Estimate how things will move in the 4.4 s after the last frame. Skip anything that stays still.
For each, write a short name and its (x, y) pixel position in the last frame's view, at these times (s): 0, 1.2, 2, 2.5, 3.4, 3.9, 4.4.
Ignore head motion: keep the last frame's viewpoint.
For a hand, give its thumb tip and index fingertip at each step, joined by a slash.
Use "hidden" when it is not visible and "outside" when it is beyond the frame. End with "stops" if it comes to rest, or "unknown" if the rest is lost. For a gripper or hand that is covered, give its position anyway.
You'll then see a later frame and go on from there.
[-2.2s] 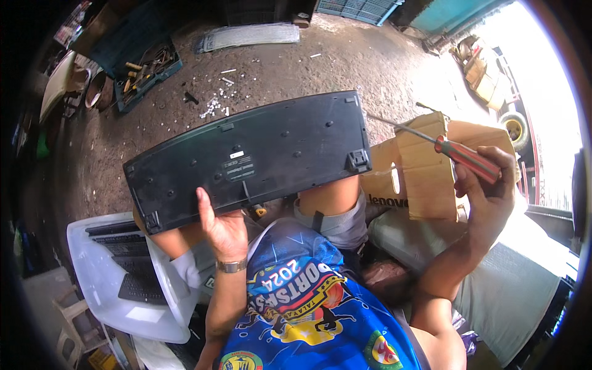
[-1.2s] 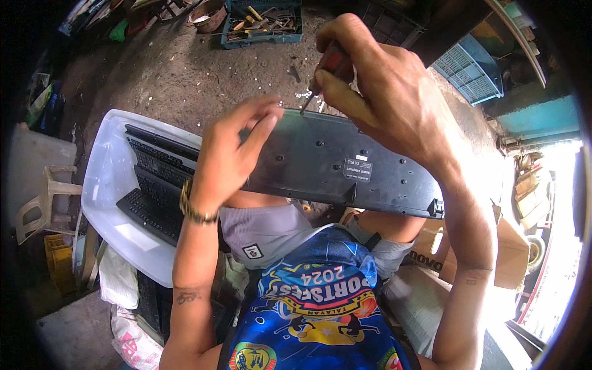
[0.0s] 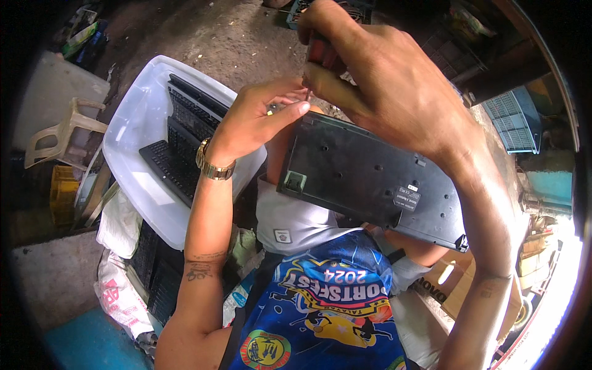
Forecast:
red and green handled screwdriver: (316, 63) hidden hidden hidden (308, 65) (410, 106) (386, 116)
left hand: (303, 104)/(312, 89) (302, 103)/(298, 95) (294, 113)/(289, 99) (296, 106)/(295, 93) (300, 121)/(298, 112) (310, 93)/(313, 78) (378, 134)/(376, 121)
right hand: (321, 72)/(339, 39) (282, 70)/(278, 55) (296, 99)/(281, 83) (258, 84)/(247, 67) (323, 49)/(303, 30) (432, 109)/(425, 96) (427, 110)/(422, 96)

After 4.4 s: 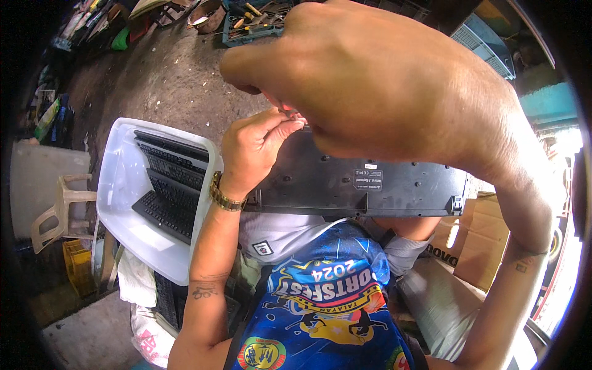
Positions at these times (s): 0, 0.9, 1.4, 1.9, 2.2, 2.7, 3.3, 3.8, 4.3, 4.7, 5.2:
red and green handled screwdriver: (289, 111) hidden hidden hidden hidden hidden (359, 152) hidden hidden hidden hidden
left hand: (302, 128)/(297, 116) (285, 141)/(276, 130) (291, 127)/(282, 123) (281, 140)/(276, 127) (280, 141)/(268, 122) (286, 145)/(278, 125) (272, 98)/(279, 68) (325, 161)/(328, 152) (325, 159)/(330, 149) (320, 174)/(322, 162) (333, 192)/(331, 164)
right hand: (314, 88)/(292, 79) (305, 100)/(279, 90) (273, 90)/(246, 79) (274, 108)/(249, 90) (277, 106)/(253, 86) (271, 109)/(251, 83) (377, 157)/(372, 139) (384, 165)/(356, 141) (357, 199)/(310, 165) (324, 204)/(319, 190) (326, 229)/(317, 205)

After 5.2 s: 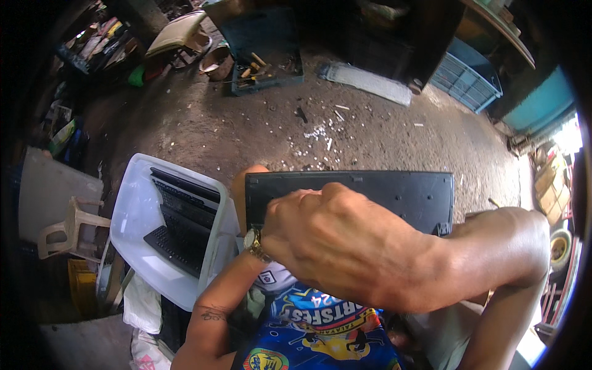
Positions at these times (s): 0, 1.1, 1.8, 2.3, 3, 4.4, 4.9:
black keyboard: (375, 194) (375, 194) (364, 203) (359, 205) (340, 199) (340, 206) (340, 206)
red and green handled screwdriver: hidden hidden (439, 164) (472, 167) (392, 142) (344, 131) (344, 147)
left hand: (325, 225)/(324, 202) (322, 220)/(321, 197) (311, 203)/(310, 201) (332, 181)/(320, 172) (326, 164)/(321, 153) (343, 162)/(344, 157) (347, 163)/(345, 149)
right hand: (313, 249)/(305, 229) (290, 236)/(278, 212) (470, 172)/(476, 152) (495, 184)/(497, 164) (402, 139)/(416, 98) (344, 142)/(334, 113) (339, 152)/(334, 133)

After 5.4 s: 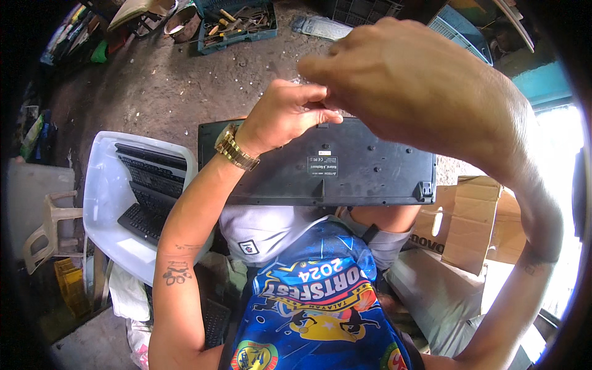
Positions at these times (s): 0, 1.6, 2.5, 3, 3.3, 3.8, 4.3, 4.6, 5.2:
black keyboard: (321, 161) (321, 161) (321, 161) (321, 161) (321, 161) (321, 161) (321, 161) (333, 163) (420, 144)
red and green handled screwdriver: hidden (366, 137) (338, 140) (346, 130) (337, 121) (353, 113) (377, 102) (398, 93) (320, 147)
left hand: (336, 114)/(339, 99) (326, 139)/(341, 127) (336, 153)/(338, 142) (332, 161)/(342, 143) (333, 157)/(338, 146) (328, 154)/(336, 138) (327, 159)/(332, 140) (326, 157)/(329, 150) (313, 173)/(297, 165)
right hand: (350, 88)/(334, 73) (375, 156)/(377, 115) (357, 176)/(365, 134) (354, 176)/(345, 145) (352, 164)/(330, 139) (358, 158)/(337, 139) (354, 182)/(321, 150) (394, 123)/(379, 75) (337, 165)/(319, 134)

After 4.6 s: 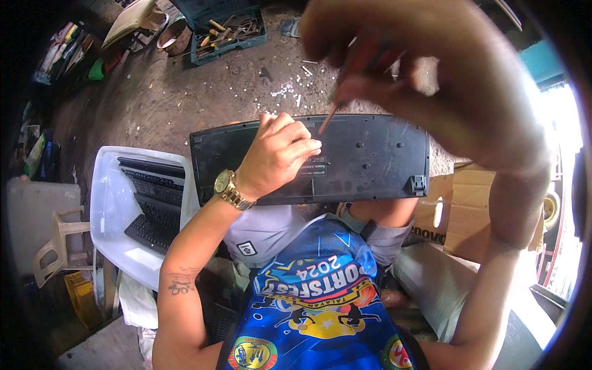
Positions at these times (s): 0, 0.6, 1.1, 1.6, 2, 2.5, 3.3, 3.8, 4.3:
black keyboard: (314, 159) (399, 131) (399, 131) (399, 131) (399, 131) (399, 131) (399, 131) (399, 131) (325, 157)
red and green handled screwdriver: (350, 79) (298, 144) hidden hidden hidden hidden hidden hidden (447, 99)
left hand: (315, 155)/(316, 148) (300, 171)/(283, 165) (281, 168)/(283, 157) (294, 195)/(298, 166) (280, 163)/(271, 137) (259, 163)/(249, 141) (252, 168)/(244, 147) (249, 170)/(237, 154) (292, 162)/(289, 152)
right hand: (353, 110)/(323, 65) (308, 158)/(283, 130) (275, 173)/(272, 152) (284, 225)/(265, 209) (289, 221)/(277, 204) (275, 219)/(250, 201) (274, 198)/(226, 172) (269, 200)/(209, 165) (442, 100)/(476, 57)

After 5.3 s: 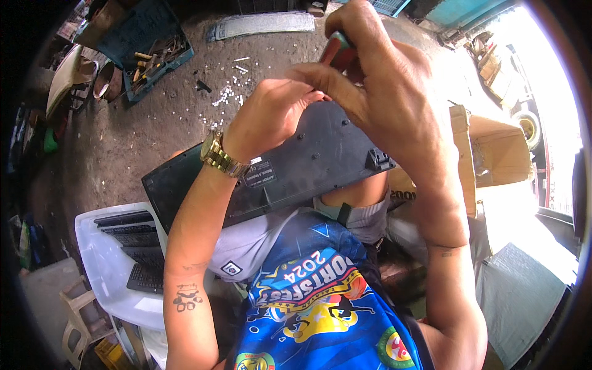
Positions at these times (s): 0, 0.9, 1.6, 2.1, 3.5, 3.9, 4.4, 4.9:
red and green handled screwdriver: (331, 63) (316, 79) (315, 39) (390, 51) (386, 51) (384, 61) (385, 53) (390, 55)
left hand: (317, 94)/(320, 92) (326, 104)/(322, 85) (316, 82)/(308, 69) (381, 81)/(380, 69) (377, 85)/(371, 70) (379, 79)/(381, 66) (379, 84)/(375, 73) (383, 87)/(376, 73)
right hand: (324, 69)/(341, 39) (303, 66)/(305, 42) (327, 34)/(316, 1) (418, 39)/(419, 26) (423, 56)/(421, 43) (416, 57)/(424, 50) (399, 51)/(384, 25) (415, 49)/(392, 8)

